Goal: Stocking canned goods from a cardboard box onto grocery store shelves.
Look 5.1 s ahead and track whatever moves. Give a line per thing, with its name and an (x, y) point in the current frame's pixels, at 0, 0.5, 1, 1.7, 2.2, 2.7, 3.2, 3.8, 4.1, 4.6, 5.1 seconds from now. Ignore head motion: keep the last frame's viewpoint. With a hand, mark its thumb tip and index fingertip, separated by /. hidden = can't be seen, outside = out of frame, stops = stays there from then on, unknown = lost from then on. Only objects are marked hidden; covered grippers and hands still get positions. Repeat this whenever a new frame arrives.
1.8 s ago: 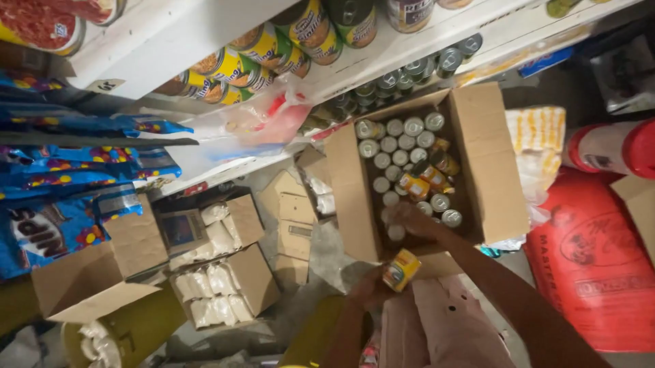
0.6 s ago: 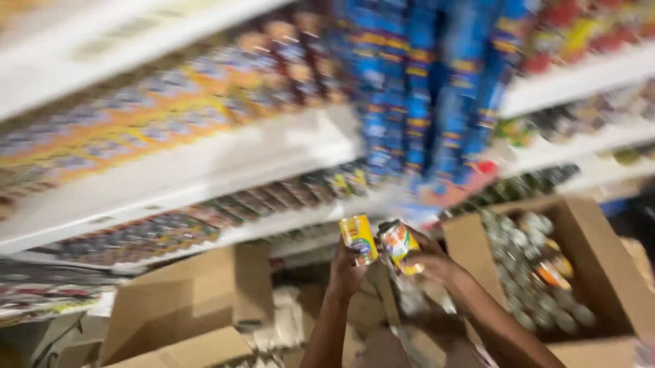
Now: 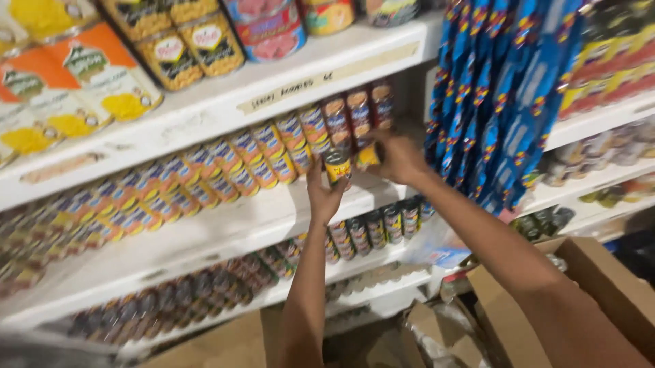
small yellow-label can: (338, 167) (345, 162) (354, 160) hidden hidden hidden hidden hidden hidden (362, 165) (362, 165)
small yellow-label can: (368, 155) (365, 156) (376, 153) hidden hidden hidden hidden hidden hidden (384, 162) (384, 162)
small yellow-label can: hidden hidden hidden hidden outside (538, 361) (537, 346) (495, 335) (498, 322) (398, 289) (318, 190)
small yellow-label can: hidden hidden hidden hidden outside (584, 358) (615, 344) (582, 342) (560, 339) (447, 304) (348, 182)
left hand: (343, 177)/(321, 157) (349, 177)/(334, 160) (360, 175)/(348, 159) (456, 335)/(464, 319) outside (553, 367)/(552, 358) (573, 357)/(565, 348) (511, 348)/(516, 341) (522, 329)/(518, 308) (403, 304)/(389, 278) (324, 206)/(305, 185)
right hand: (369, 172)/(368, 137) (363, 172)/(377, 138) (377, 172)/(391, 140) (468, 337)/(466, 318) outside (574, 357)/(575, 350) (585, 344)/(591, 339) (604, 357)/(598, 339) (578, 356)/(542, 341) (465, 311)/(448, 301) (337, 196)/(347, 168)

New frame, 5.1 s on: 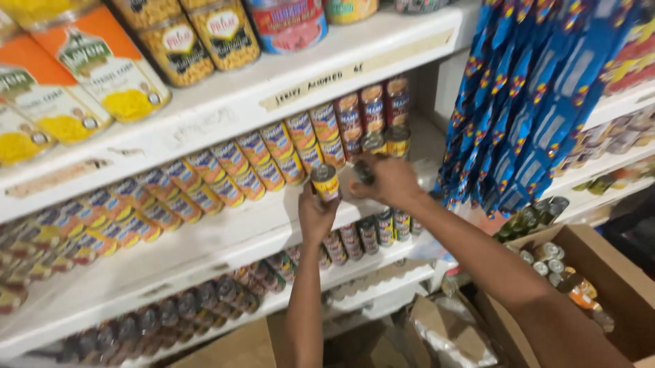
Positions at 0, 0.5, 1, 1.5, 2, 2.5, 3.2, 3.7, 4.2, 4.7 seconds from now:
small yellow-label can: (325, 183) (334, 175) hidden hidden hidden hidden hidden hidden (346, 186) (346, 186)
small yellow-label can: (365, 172) (354, 164) hidden hidden hidden hidden hidden hidden (370, 179) (370, 179)
small yellow-label can: hidden hidden hidden hidden hidden hidden (630, 330) (583, 350) (475, 307) (386, 269)
small yellow-label can: hidden hidden hidden hidden hidden (625, 329) outside (597, 358) (521, 316) (422, 275)
left hand: (337, 199)/(314, 178) (343, 191)/(325, 177) (329, 216)/(294, 204) (502, 362)/(511, 344) (566, 364)/(566, 350) (569, 356)/(572, 343) (576, 357)/(582, 338) (579, 365)/(587, 328) (477, 319)/(481, 300) (398, 282)/(380, 260)
right hand: (354, 187)/(362, 157) (359, 185)/(360, 159) (391, 246)/(391, 223) (537, 356)/(544, 343) (598, 347)/(603, 328) (604, 346)/(604, 321) (621, 341)/(633, 324) (595, 362)/(585, 350) (528, 307)/(518, 280) (433, 288)/(422, 244)

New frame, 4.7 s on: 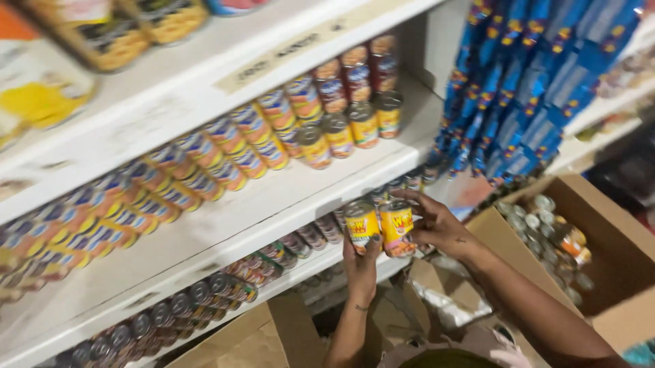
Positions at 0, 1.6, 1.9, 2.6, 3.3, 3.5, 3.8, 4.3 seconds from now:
small yellow-label can: hidden hidden hidden (566, 296) (569, 283) (546, 279) (522, 278) (509, 281)
small yellow-label can: hidden hidden hidden (560, 313) (586, 298) (563, 308) (581, 297) (578, 294)
left hand: (374, 238)/(355, 219) (302, 166)/(274, 156) unknown
right hand: (409, 238)/(396, 196) (404, 266)/(402, 244) (529, 320)/(527, 296) (558, 309)/(565, 296) (580, 283)/(583, 295) (560, 305)/(558, 305) (574, 305)/(581, 302) (586, 286)/(567, 284)

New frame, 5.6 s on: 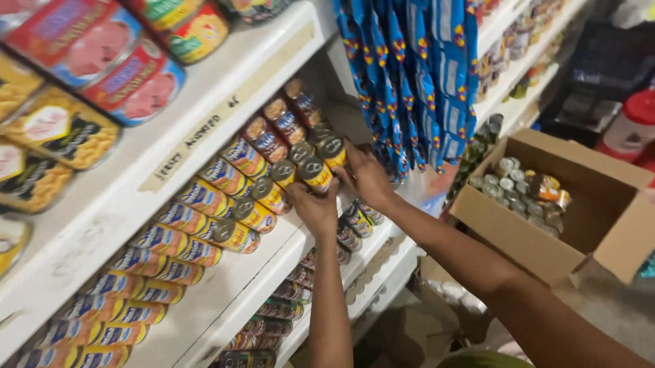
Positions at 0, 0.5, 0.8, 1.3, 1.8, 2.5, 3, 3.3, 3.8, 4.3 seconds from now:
small yellow-label can: hidden hidden hidden hidden (572, 208) (567, 215) (543, 212) (545, 207) (518, 225) (380, 259)
small yellow-label can: hidden hidden hidden hidden (584, 208) (584, 208) (592, 198) (608, 195) (550, 233) (435, 243)
left hand: (338, 181)/(308, 185) (342, 180)/(302, 176) (336, 193)/(301, 192) (492, 269)/(488, 246) (574, 252)/(572, 238) (581, 224)/(575, 209) (559, 220)/(553, 211) (557, 212)/(557, 204) (526, 239)/(527, 216) (404, 271)/(385, 257)
right hand: (335, 170)/(347, 138) (343, 170)/(350, 140) (356, 190)/(364, 155) (516, 249)/(522, 230) (581, 234)/(590, 223) (595, 206)/(594, 207) (592, 198)/(592, 187) (636, 194)/(637, 187) (571, 247)/(571, 233) (450, 267)/(441, 236)

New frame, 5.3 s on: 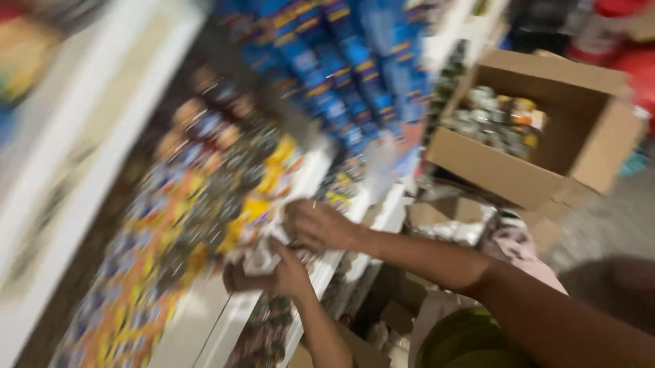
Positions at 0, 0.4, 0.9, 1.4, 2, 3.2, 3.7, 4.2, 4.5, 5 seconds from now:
small yellow-label can: (517, 45) (517, 45) (517, 45) (505, 73) (513, 90) (219, 295) (194, 262) (239, 287) stops
small yellow-label can: outside outside outside (606, 28) (609, 24) (226, 289) (189, 258) (238, 263) stops
left hand: (274, 230)/(248, 247) (437, 198)/(434, 185) (496, 145)/(492, 134) (472, 120)/(465, 102) (482, 130)/(471, 120) (229, 291)/(196, 286) (212, 272)/(168, 267) (246, 280)/(201, 300) (393, 250)/(376, 235) (499, 207)/(499, 189)
right hand: (299, 230)/(293, 219) (449, 191)/(449, 183) (532, 147)/(533, 136) (538, 133)/(529, 118) (552, 118)/(553, 117) (254, 278)/(242, 244) (211, 270)/(183, 249) (271, 261)/(246, 255) (404, 240)/(393, 225) (524, 193)/(523, 183)

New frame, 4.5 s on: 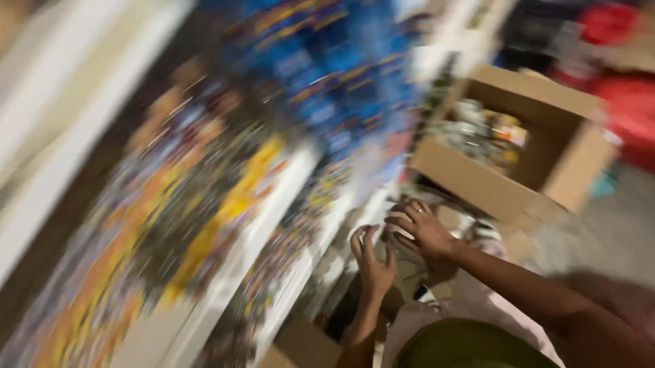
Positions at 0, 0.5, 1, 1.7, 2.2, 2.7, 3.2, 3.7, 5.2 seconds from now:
small yellow-label can: hidden (476, 148) (478, 147) (483, 145) (409, 200) (303, 301) (183, 321) (175, 295) hidden
small yellow-label can: hidden (493, 161) (494, 153) (519, 143) (468, 187) (348, 270) (176, 315) (188, 278) hidden
left hand: (385, 244)/(371, 228) (485, 216)/(487, 199) (475, 178)/(473, 162) (464, 160)/(457, 146) (384, 194)/(400, 192) (314, 306)/(296, 291) (202, 317)/(163, 325) (197, 300)/(151, 307) (503, 189)/(503, 175)
right hand: (396, 236)/(387, 221) (508, 206)/(508, 197) (483, 172)/(482, 157) (528, 150)/(519, 149) (467, 167)/(453, 177) (348, 266)/(325, 247) (189, 328)/(151, 312) (202, 279)/(172, 272) (520, 192)/(523, 188)

